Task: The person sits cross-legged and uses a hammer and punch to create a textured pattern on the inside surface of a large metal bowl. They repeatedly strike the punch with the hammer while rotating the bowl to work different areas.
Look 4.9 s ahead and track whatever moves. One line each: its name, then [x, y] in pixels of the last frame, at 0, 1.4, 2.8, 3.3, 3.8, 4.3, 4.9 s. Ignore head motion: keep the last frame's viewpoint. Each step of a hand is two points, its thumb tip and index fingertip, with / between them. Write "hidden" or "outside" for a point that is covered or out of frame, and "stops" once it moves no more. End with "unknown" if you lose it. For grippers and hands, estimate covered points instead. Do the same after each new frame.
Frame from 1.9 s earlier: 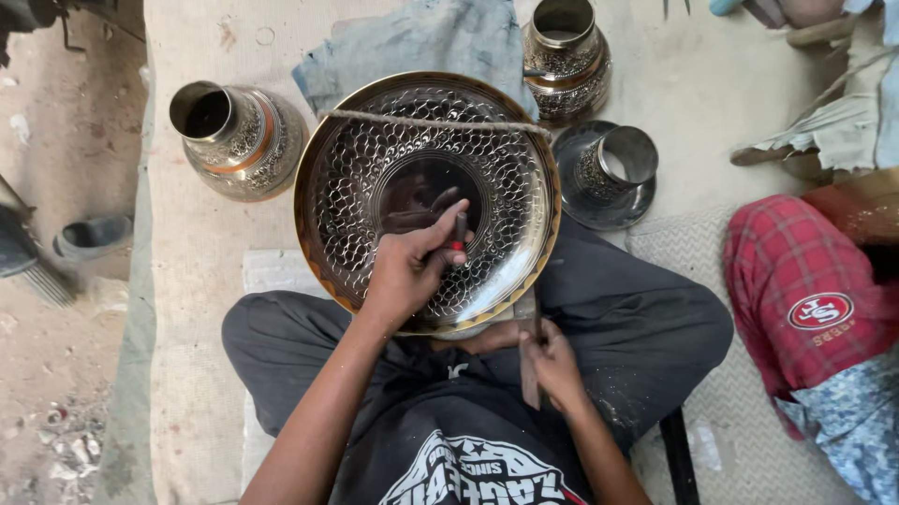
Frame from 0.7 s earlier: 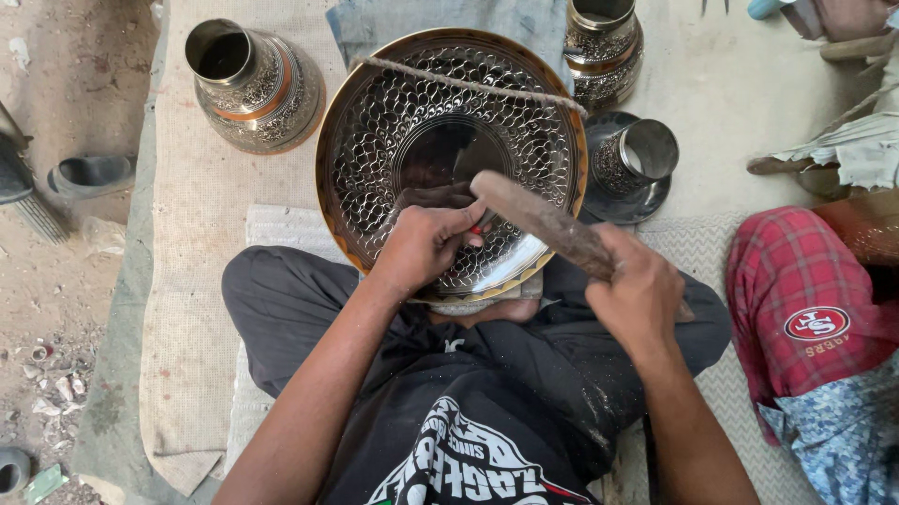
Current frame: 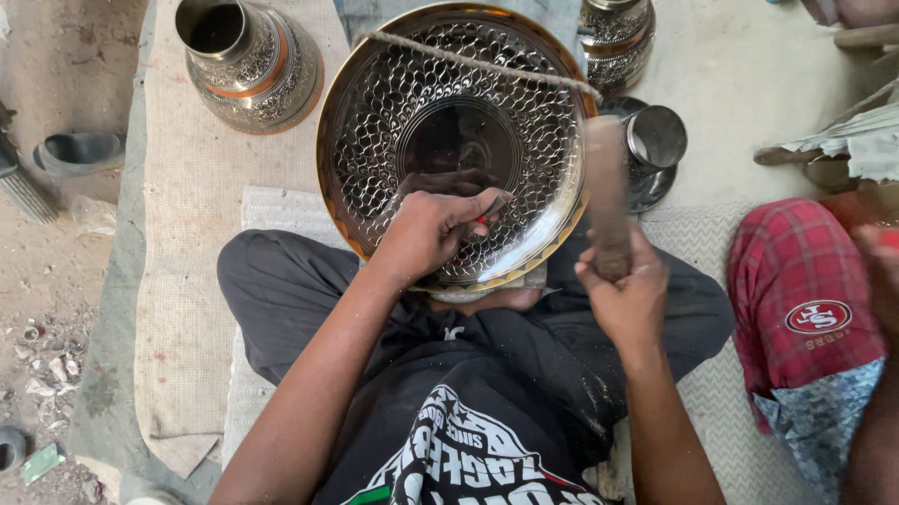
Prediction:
metal punch with red band: [487, 213] [494, 192] [491, 213] [493, 223] [497, 230] [488, 217] [478, 233]
wooden mallet stick: [607, 203] [607, 204] [560, 256] [600, 262] [587, 270] [600, 252] [561, 239]
left hand: [474, 229]/[489, 210] [469, 210]/[514, 161] [469, 218]/[510, 201] [457, 229]/[502, 220] [460, 235]/[503, 226] [476, 244]/[510, 191] [465, 248]/[492, 214]
right hand: [583, 269]/[590, 232] [603, 261]/[617, 235] [566, 301]/[579, 274] [558, 306]/[584, 275] [569, 312]/[589, 283] [584, 314]/[603, 281] [584, 275]/[604, 234]

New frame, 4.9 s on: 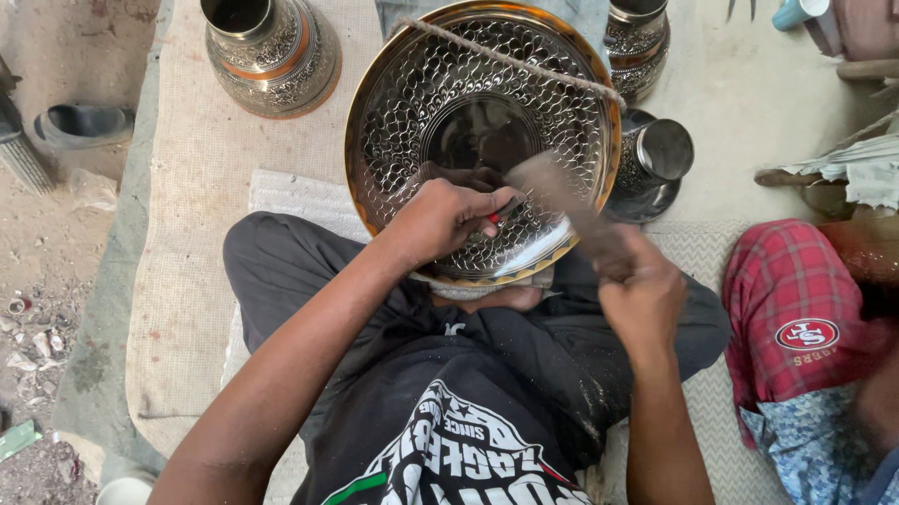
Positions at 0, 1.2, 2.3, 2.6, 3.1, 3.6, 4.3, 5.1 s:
metal punch with red band: [501, 210] [499, 219] [498, 220] [513, 225] [526, 242] stops
wooden mallet stick: [576, 222] [566, 244] [578, 239] [607, 318] [636, 247] [605, 254] [613, 261] [627, 253]
left hand: [488, 224]/[516, 194] [486, 229]/[516, 199] [488, 237]/[517, 192] [514, 247]/[529, 191] [497, 253]/[550, 216] [492, 253]/[537, 221] stops
right hand: [595, 255]/[616, 218] [588, 289]/[598, 257] [595, 304]/[609, 274] [585, 346]/[590, 322] [610, 305]/[640, 273] [611, 297]/[632, 272] [606, 304]/[624, 285] [606, 304]/[631, 274]

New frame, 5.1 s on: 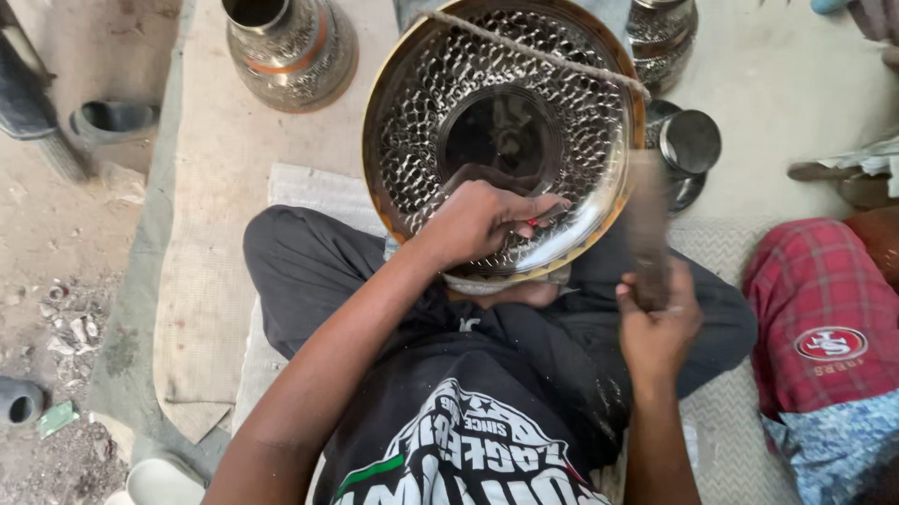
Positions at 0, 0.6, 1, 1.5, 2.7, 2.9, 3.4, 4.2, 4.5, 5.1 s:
metal punch with red band: [542, 216] [534, 208] [532, 216] [529, 218] [529, 224] [530, 224] [531, 218] [524, 219] stops
wooden mallet stick: [648, 233] [650, 213] [631, 194] [608, 199] [604, 228] [609, 228] [736, 219] [604, 220] [612, 186] [608, 195]
left hand: [503, 228]/[556, 197] [525, 228]/[551, 182] [516, 225]/[541, 191] [518, 226]/[540, 196] [511, 235]/[541, 206] [502, 233]/[541, 202] [516, 229]/[545, 197] [511, 231]/[537, 195] stops
right hand: [625, 285]/[652, 255] [656, 274]/[673, 244] [657, 247]/[667, 210] [638, 255]/[644, 217] [623, 277]/[633, 258] [624, 280]/[636, 249] [625, 256]/[650, 229] [633, 245]/[638, 210] [634, 248]/[631, 211] [623, 252]/[631, 218]

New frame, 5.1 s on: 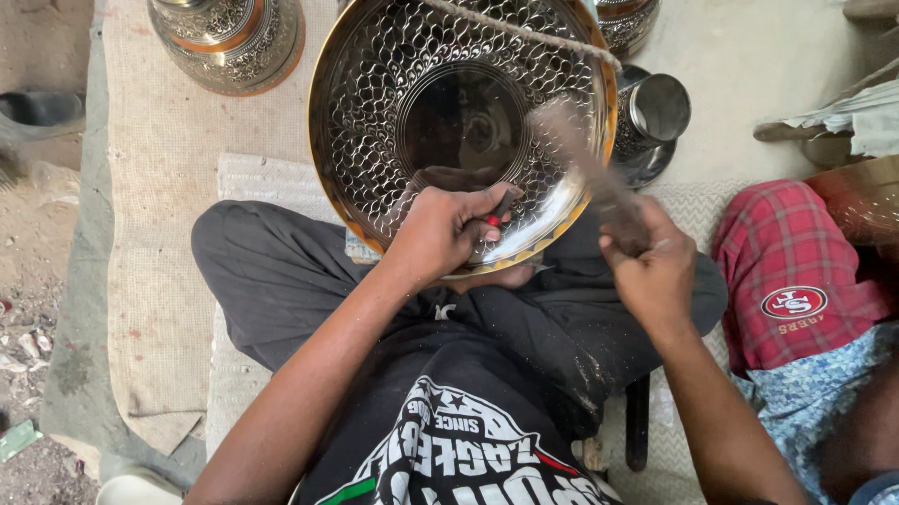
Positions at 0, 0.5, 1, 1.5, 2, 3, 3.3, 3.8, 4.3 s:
metal punch with red band: [500, 210] [497, 211] [494, 211] [494, 211] [495, 223] [494, 218] [486, 217] [482, 208] [477, 203]
wooden mallet stick: [593, 180] [582, 196] [575, 203] [584, 217] [623, 187] [564, 213] [564, 214] [578, 203] [557, 224]
left hand: [486, 227]/[514, 184] [481, 223]/[510, 188] [474, 225]/[507, 190] [484, 234]/[510, 182] [477, 239]/[516, 192] [480, 239]/[510, 203] [471, 232]/[486, 219] [469, 222]/[493, 195] [463, 214]/[485, 200]
right hand: [611, 240]/[619, 204] [605, 249]/[617, 215] [610, 258]/[614, 217] [628, 270]/[627, 234] [618, 251]/[643, 215] [603, 258]/[616, 217] [596, 260]/[603, 218] [581, 254]/[600, 216] [578, 258]/[589, 217]

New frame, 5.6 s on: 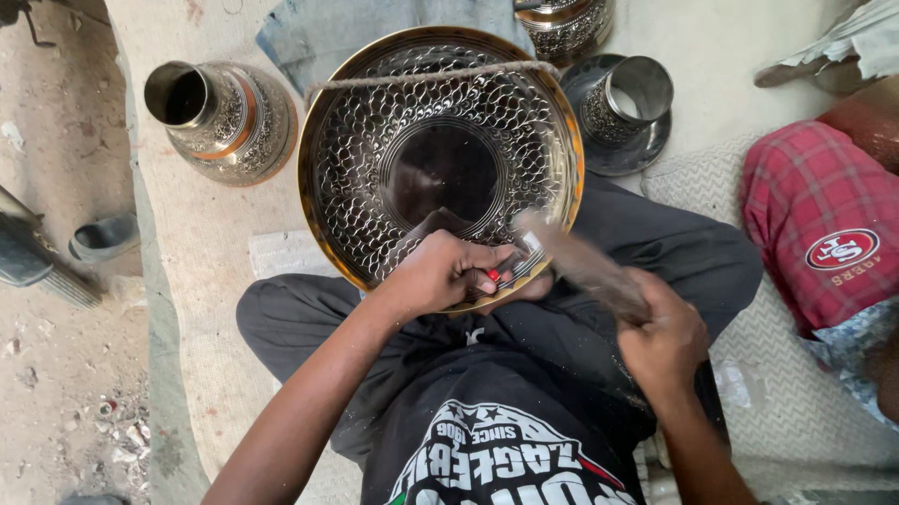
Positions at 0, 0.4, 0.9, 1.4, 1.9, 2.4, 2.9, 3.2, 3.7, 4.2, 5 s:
large engraved metal bowl: [441, 168] [441, 168] [444, 173] [417, 168] stops
metal punch with red band: [503, 268] [510, 277] [404, 214] [436, 186] [509, 215] [500, 214] [484, 215] [489, 208] [476, 218] [488, 209] [484, 200]
wooden mallet stick: [584, 268] [700, 280] [565, 213] [639, 158] [625, 233] [587, 214] [566, 237] [592, 212] [547, 232] [595, 213] [575, 197]
left hand: [478, 281]/[521, 247] [478, 287]/[522, 263] [422, 236]/[397, 181] [458, 208]/[435, 150] [473, 230]/[530, 190] [465, 230]/[515, 194] [458, 222]/[506, 185] [458, 221]/[502, 184] [447, 225]/[495, 204] [457, 222]/[502, 188] [477, 222]/[498, 174]
right hand: [614, 309]/[626, 271] [607, 323]/[632, 300] [539, 278]/[550, 268] [588, 212]/[607, 190] [591, 287]/[621, 258] [604, 265]/[616, 231] [591, 261]/[610, 224] [580, 265]/[603, 229] [590, 276]/[609, 237] [586, 265]/[607, 236] [595, 253]/[603, 224]

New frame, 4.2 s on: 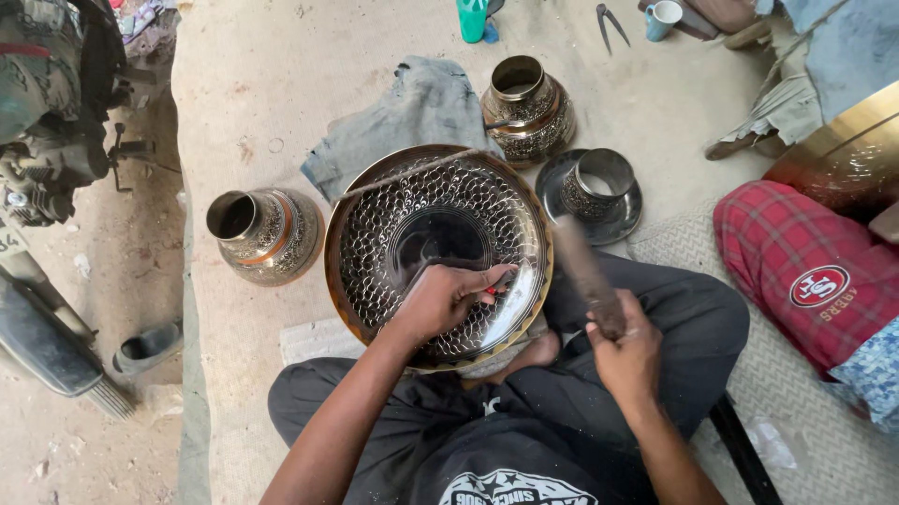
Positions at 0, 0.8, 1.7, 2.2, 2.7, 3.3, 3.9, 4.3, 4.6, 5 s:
wooden mallet stick: [590, 278] [571, 267] [591, 250] [557, 286] [600, 253] [592, 253] [628, 249] [572, 253] [593, 222] [564, 246]
left hand: [474, 298]/[508, 265] [491, 295]/[502, 254] [471, 299]/[498, 263] [480, 299]/[499, 265] [470, 302]/[498, 269] [467, 299]/[499, 262] stops
right hand: [592, 324]/[605, 296] [598, 312]/[599, 287] [584, 300]/[595, 270] [595, 310]/[588, 280] [578, 306]/[593, 278] [575, 302]/[585, 281] [591, 287]/[611, 256] [595, 297]/[597, 267] [583, 271]/[596, 234] [583, 281]/[582, 246]

